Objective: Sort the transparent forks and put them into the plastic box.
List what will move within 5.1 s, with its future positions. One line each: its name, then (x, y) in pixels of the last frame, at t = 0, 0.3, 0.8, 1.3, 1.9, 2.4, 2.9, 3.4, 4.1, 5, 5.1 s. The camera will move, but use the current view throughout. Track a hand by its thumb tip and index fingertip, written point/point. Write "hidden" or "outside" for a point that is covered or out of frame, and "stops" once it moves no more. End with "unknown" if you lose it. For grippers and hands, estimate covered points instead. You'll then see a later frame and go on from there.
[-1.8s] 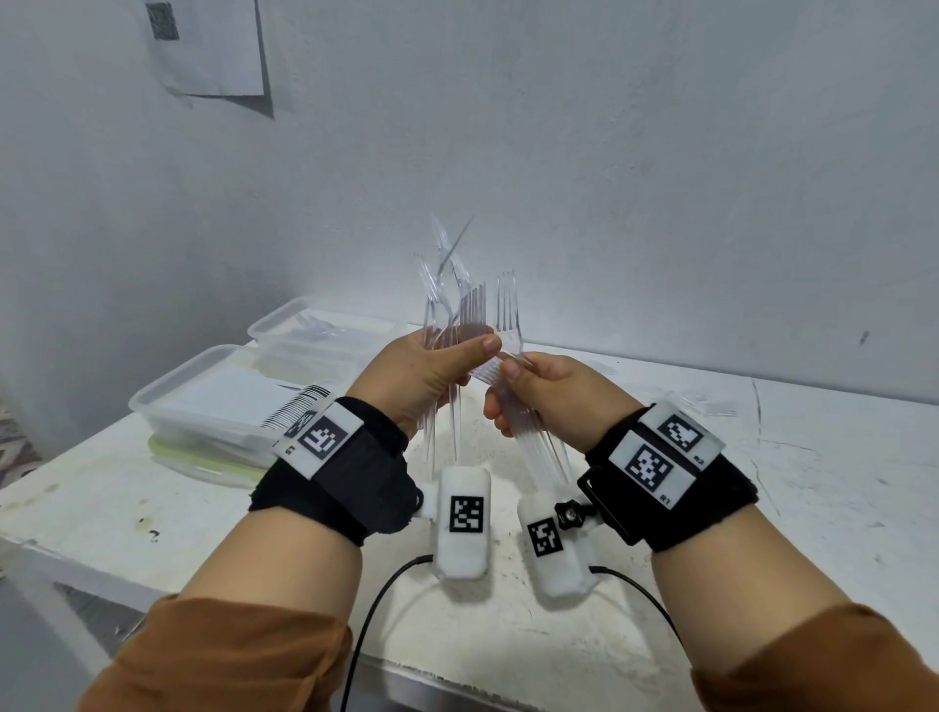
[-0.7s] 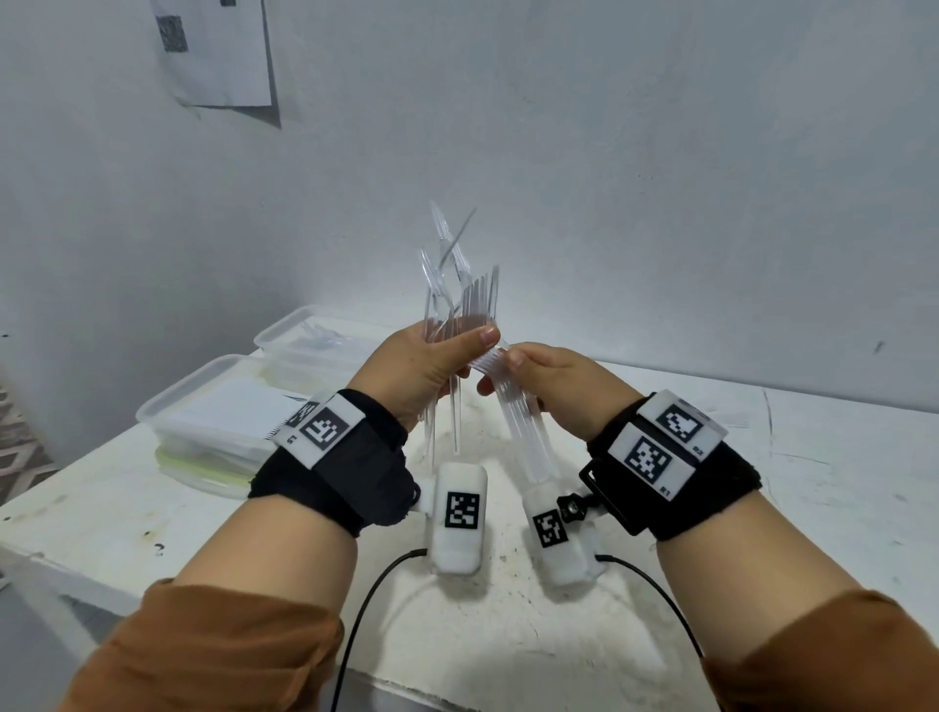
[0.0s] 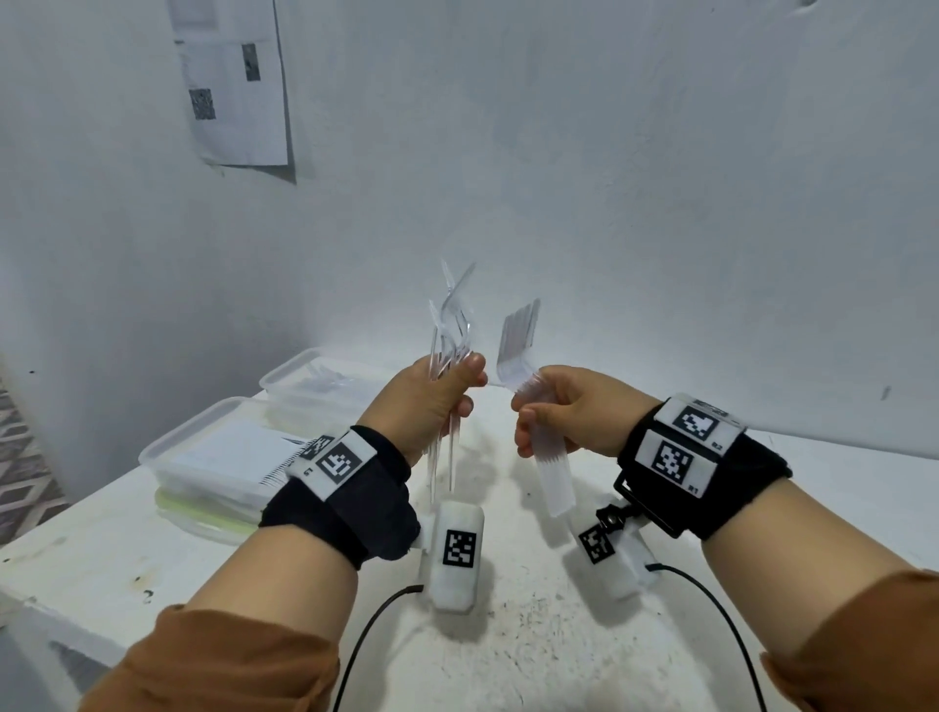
thick stack of clear plastic forks: (537, 404) (554, 392) (561, 410) (558, 398) (493, 380) (420, 354) (360, 348) (334, 353) (338, 350) (438, 335) (447, 335)
loose bunch of clear plastic forks: (446, 373) (469, 369) (500, 382) (498, 372) (436, 361) (362, 339) (328, 330) (297, 336) (303, 336) (361, 312) (370, 315)
left hand: (485, 345)/(485, 364) (500, 368)/(501, 367) (541, 382)/(531, 381) (540, 377)/(527, 379) (458, 323)/(472, 356) (381, 321)/(394, 332) (349, 326)/(343, 335) (331, 334)/(312, 352) (331, 326)/(332, 342) (389, 299)/(398, 299) (397, 303)/(408, 304)
right hand: (517, 408)/(516, 409) (533, 386)/(534, 387) (544, 398)/(545, 402) (539, 392)/(542, 414) (475, 372)/(472, 372) (407, 342)/(402, 341) (347, 336)/(340, 341) (327, 343)/(315, 347) (329, 338)/(314, 343) (422, 324)/(419, 322) (433, 324)/(428, 319)

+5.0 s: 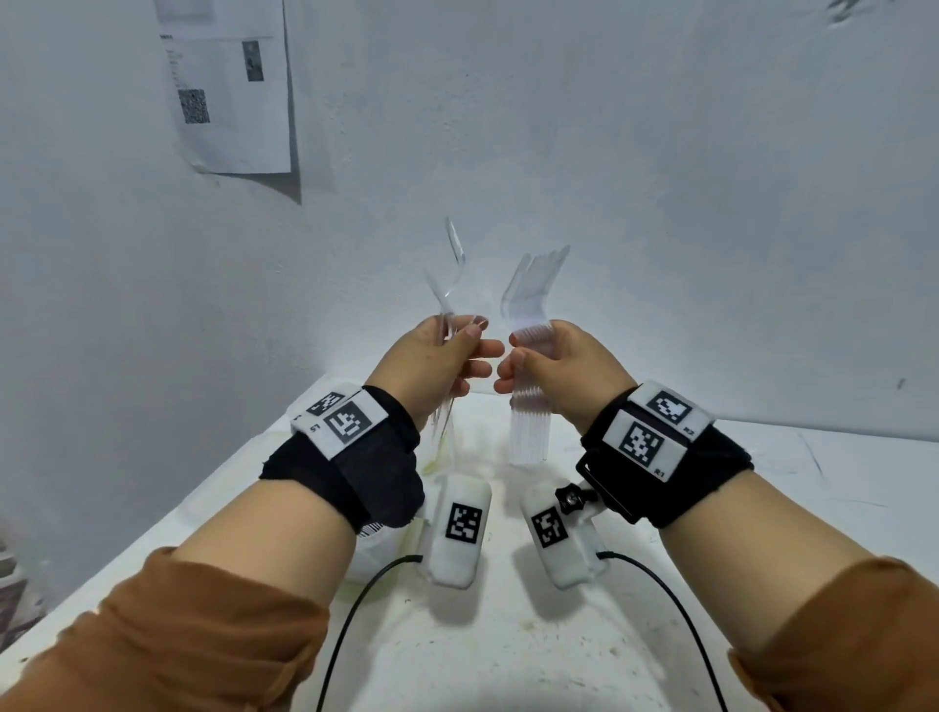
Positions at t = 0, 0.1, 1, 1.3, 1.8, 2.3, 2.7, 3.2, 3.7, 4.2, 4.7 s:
thick stack of clear plastic forks: (531, 355) (542, 355) (557, 353) (572, 350) (589, 346) (542, 341) (451, 304) (368, 302) (334, 277) (326, 272) (369, 261)
loose bunch of clear plastic forks: (445, 335) (456, 337) (503, 336) (498, 335) (510, 338) (481, 330) (394, 277) (320, 276) (299, 270) (320, 276) hidden
left hand: (476, 319)/(486, 319) (485, 323)/(499, 324) (539, 322)/(543, 324) (507, 277)/(534, 317) (526, 296)/(541, 318) (481, 294)/(498, 304) (404, 263)/(413, 274) (333, 266)/(350, 263) (299, 254)/(319, 253) (323, 256)/(332, 261) (330, 239)/(345, 216)
right hand: (510, 344)/(512, 342) (522, 344)/(522, 340) (527, 343)/(519, 340) (546, 342)/(550, 332) (564, 338)/(566, 327) (519, 337)/(519, 328) (431, 304)/(423, 297) (352, 311)/(337, 306) (313, 285)/(305, 273) (310, 277)/(291, 267) (344, 268)/(342, 254)

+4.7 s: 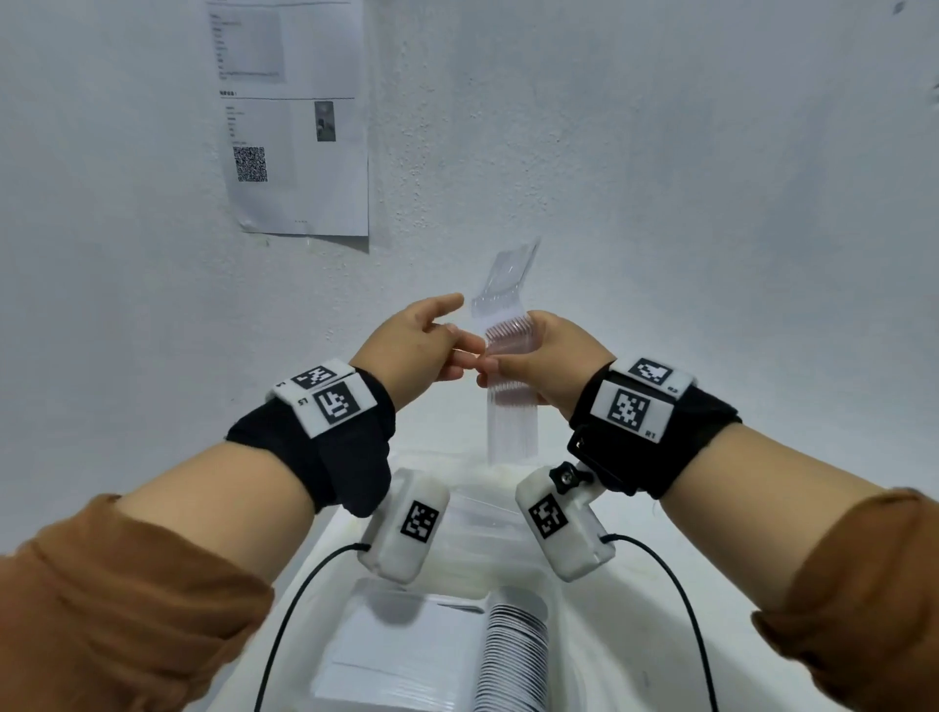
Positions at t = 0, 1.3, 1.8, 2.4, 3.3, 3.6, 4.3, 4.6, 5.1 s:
thick stack of clear plastic forks: (511, 352) (501, 364) (425, 409) (421, 452) (445, 470) (441, 485) (439, 498) (451, 507) (451, 507)
left hand: (452, 323)/(461, 294) (499, 424)/(500, 425) (429, 445)/(423, 453) (401, 474)/(403, 469) (398, 525)/(389, 466) stops
right hand: (476, 359)/(482, 345) (476, 339)/(487, 363) (432, 415)/(390, 359) (429, 467)/(414, 438) (444, 498)/(452, 475) (442, 515)/(448, 489) (434, 519)/(446, 493) (452, 492)/(452, 478) (472, 497)/(463, 502)

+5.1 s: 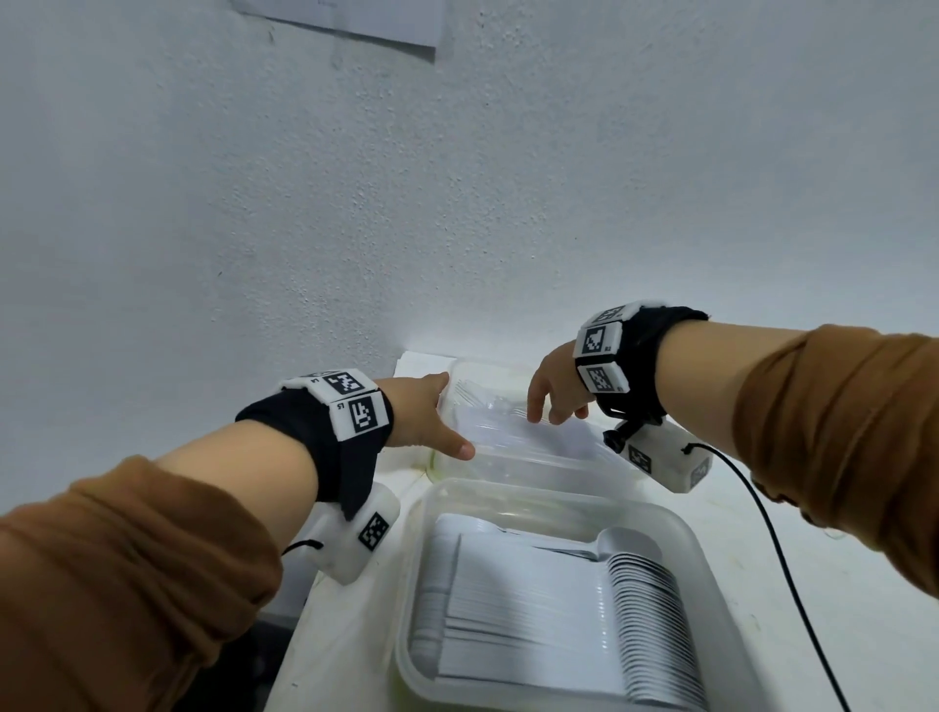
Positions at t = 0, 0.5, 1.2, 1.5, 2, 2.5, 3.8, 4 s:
small bunch of clear plastic forks: hidden hidden (723, 447) (723, 447) (723, 447) (717, 434) (737, 401) (749, 396)
small bunch of clear plastic forks: hidden hidden hidden outside outside outside (910, 487) (936, 491)
left hand: (472, 450)/(445, 380) (490, 403)/(455, 338) (852, 417)/(793, 400) (858, 456)/(815, 443) (784, 461)/(796, 467) (780, 434)/(751, 432) (839, 413)/(815, 401) (854, 410)/(831, 420)
right hand: (549, 418)/(532, 421) (552, 371)/(569, 371) (918, 473)/(894, 453) outside/(884, 466) (929, 500)/(877, 474) outside/(918, 441) (935, 503)/(900, 493) outside/(934, 497)

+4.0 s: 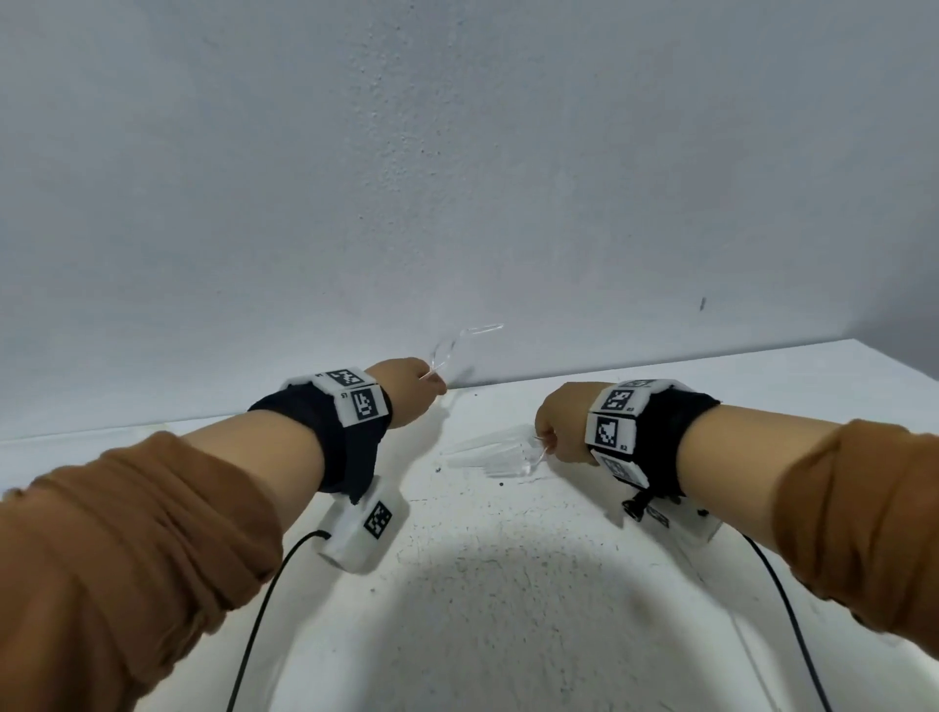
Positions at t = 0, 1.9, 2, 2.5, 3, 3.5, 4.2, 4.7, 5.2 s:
small bunch of clear plastic forks: (431, 376) (413, 372) (416, 364) (368, 367) (302, 503) (257, 549) (249, 519) (246, 518) (247, 504)
small bunch of clear plastic forks: (511, 451) (536, 413) (543, 374) (486, 370) outside outside outside outside outside
left hand: (437, 380)/(437, 393) (434, 370)/(443, 391) (430, 367)/(438, 382) (341, 405)/(365, 403) (172, 628)/(199, 633) outside (74, 691)/(162, 685) (117, 662)/(170, 688) (148, 622)/(186, 651)
right hand: (563, 440)/(551, 448) (547, 414)/(553, 429) (545, 388)/(547, 404) (479, 348)/(469, 330) (198, 703)/(233, 644) outside outside (266, 657)/(244, 711) (237, 674)/(237, 665)

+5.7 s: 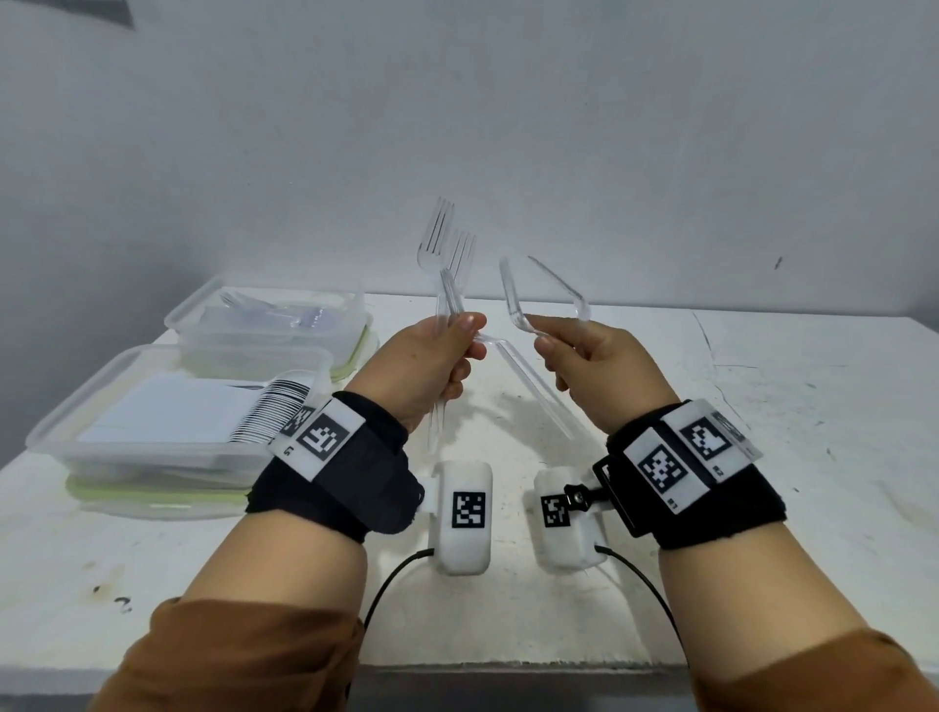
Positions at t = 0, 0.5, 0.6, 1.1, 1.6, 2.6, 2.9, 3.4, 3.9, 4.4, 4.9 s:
small bunch of clear plastic forks: (443, 320) (446, 317) (446, 316) (426, 309) (424, 308) (419, 295) (435, 289) (457, 283) (459, 273) (463, 270) (514, 263)
small bunch of clear plastic forks: (553, 345) (538, 352) (538, 351) (566, 334) (500, 352) (498, 329) (510, 313) (508, 299) (507, 298) (535, 301) (537, 263)
left hand: (471, 309)/(490, 321) (481, 309)/(496, 323) (479, 308)/(494, 324) (456, 301)/(473, 317) (452, 303)/(471, 317) (437, 277)/(460, 280) (449, 287)/(479, 281) (480, 280)/(501, 281) (486, 275)/(506, 287) (457, 240)/(490, 248) (519, 240)/(531, 260)
right hand: (539, 334)/(518, 316) (504, 334)/(482, 333) (502, 335)/(480, 336) (538, 316)/(532, 336) (513, 324)/(486, 325) (506, 313)/(482, 336) (506, 309)/(488, 321) (511, 299)/(494, 303) (491, 291)/(492, 299) (526, 297)/(519, 296) (522, 255)/(523, 257)

